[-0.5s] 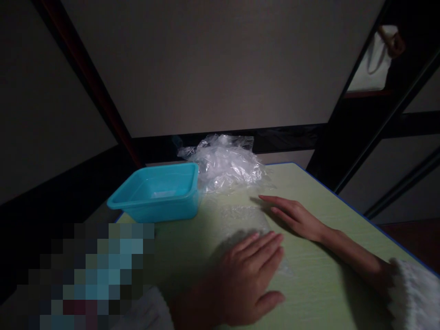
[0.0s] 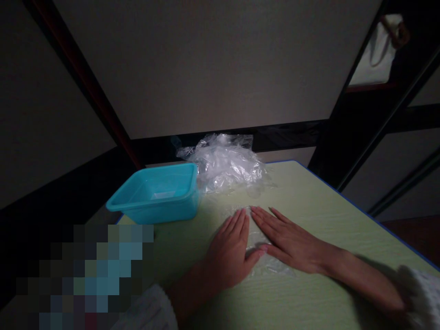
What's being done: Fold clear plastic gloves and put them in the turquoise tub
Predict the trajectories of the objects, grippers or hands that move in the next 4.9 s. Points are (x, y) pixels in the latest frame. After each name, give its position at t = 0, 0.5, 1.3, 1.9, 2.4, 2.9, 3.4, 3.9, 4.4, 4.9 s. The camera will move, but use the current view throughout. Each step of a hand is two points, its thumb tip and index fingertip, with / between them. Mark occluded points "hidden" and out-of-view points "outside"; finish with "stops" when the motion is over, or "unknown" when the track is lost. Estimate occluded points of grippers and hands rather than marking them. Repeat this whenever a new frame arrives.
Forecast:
clear plastic glove: (253, 238) (253, 238) (251, 239) (253, 237) (253, 238) (251, 237) (248, 236) (242, 237) (244, 223) (245, 218)
left hand: (264, 251)/(250, 218) (254, 260)/(239, 217) (231, 241)/(241, 242) (243, 256)/(251, 263) (245, 258)/(251, 262) (246, 257)/(252, 261) (239, 246)/(246, 253) (223, 227)/(226, 224) (225, 220)/(223, 221) (222, 216)/(214, 209)
right hand: (258, 251)/(247, 215) (259, 258)/(248, 216) (287, 273)/(295, 285) (294, 271)/(304, 286) (304, 269)/(303, 286) (297, 265)/(283, 269) (281, 263)/(263, 251) (275, 248)/(259, 244) (269, 222)/(276, 239) (256, 205)/(268, 221)

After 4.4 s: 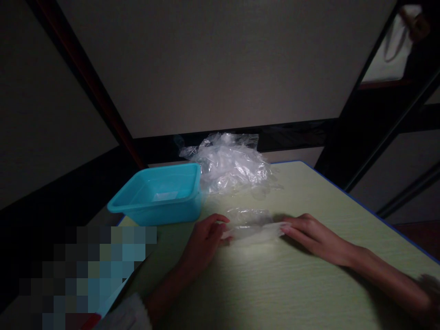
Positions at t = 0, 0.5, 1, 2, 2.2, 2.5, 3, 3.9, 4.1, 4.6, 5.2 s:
clear plastic glove: (252, 229) (252, 223) (259, 237) (259, 245) (260, 244) (260, 244) (262, 244) (261, 246) (258, 246) (252, 249) (249, 276)
left hand: (229, 223)/(228, 224) (226, 219)/(218, 211) (235, 259)/(230, 225) (224, 235)/(232, 212) (224, 240)/(237, 216) (224, 245)/(238, 222) (223, 246)/(241, 229) (226, 243)/(239, 231) (224, 240)/(235, 228) (222, 235)/(232, 224) (226, 239)/(233, 226)
right hand: (277, 227)/(284, 245) (262, 209)/(275, 225) (269, 221)/(284, 238) (273, 225)/(282, 232) (273, 224)/(282, 231) (276, 226)/(282, 231) (279, 225)/(278, 218) (282, 227)/(277, 219) (283, 230)/(270, 224) (267, 294)/(253, 236) (267, 265)/(247, 250)

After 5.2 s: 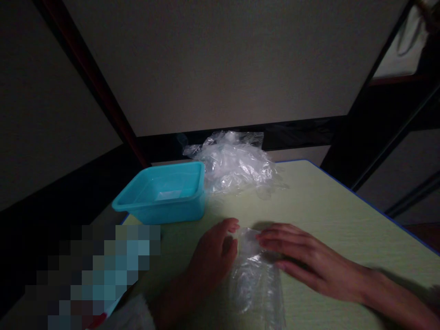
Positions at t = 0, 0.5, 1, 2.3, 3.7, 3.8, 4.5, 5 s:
clear plastic glove: (256, 277) (256, 276) (257, 277) (258, 277) (256, 276) (257, 276) (260, 275) (275, 297)
left hand: (231, 239)/(239, 225) (234, 234)/(239, 215) (244, 227)/(245, 231) (247, 225)/(248, 223) (241, 225)/(242, 210) (241, 224)/(241, 209) (251, 240)/(258, 226) (259, 261)/(256, 229)
right hand: (275, 266)/(253, 250) (263, 231)/(267, 238) (265, 228)/(268, 236) (266, 229)/(269, 240) (273, 295)/(252, 236) (275, 296)/(253, 238) (278, 301)/(263, 234) (279, 307)/(260, 234)

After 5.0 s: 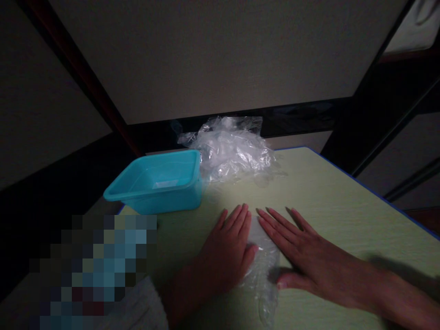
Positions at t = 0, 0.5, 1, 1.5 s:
left hand: (256, 246)/(253, 216) (269, 267)/(285, 247) (274, 302)/(297, 269) outside/(300, 302)
right hand: (275, 288)/(257, 221) (288, 237)/(259, 213) (289, 272)/(253, 227) unknown

